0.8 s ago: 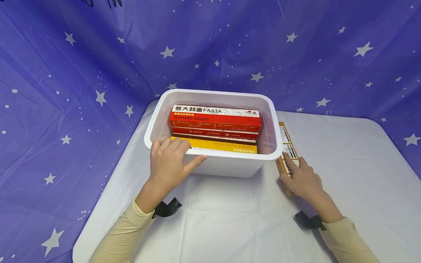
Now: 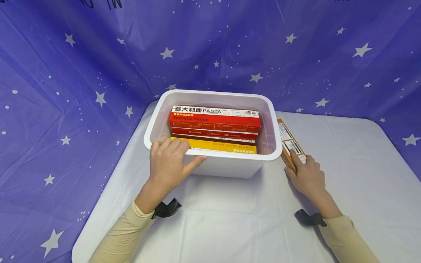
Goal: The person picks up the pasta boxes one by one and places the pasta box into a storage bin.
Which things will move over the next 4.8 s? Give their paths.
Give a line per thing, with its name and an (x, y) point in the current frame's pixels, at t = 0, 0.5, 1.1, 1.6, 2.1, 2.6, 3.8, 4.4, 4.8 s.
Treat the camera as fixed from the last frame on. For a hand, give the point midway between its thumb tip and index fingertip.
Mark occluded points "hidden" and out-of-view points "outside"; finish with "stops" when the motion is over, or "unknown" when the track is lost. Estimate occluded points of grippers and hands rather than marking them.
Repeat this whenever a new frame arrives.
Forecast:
orange-brown pasta box with white labels: (291, 148) (292, 147) (298, 134) (299, 101) (255, 98) (215, 117) (208, 138) stops
right hand: (289, 159) (289, 159) (300, 147) (308, 120) (270, 117) (231, 128) (215, 147) stops

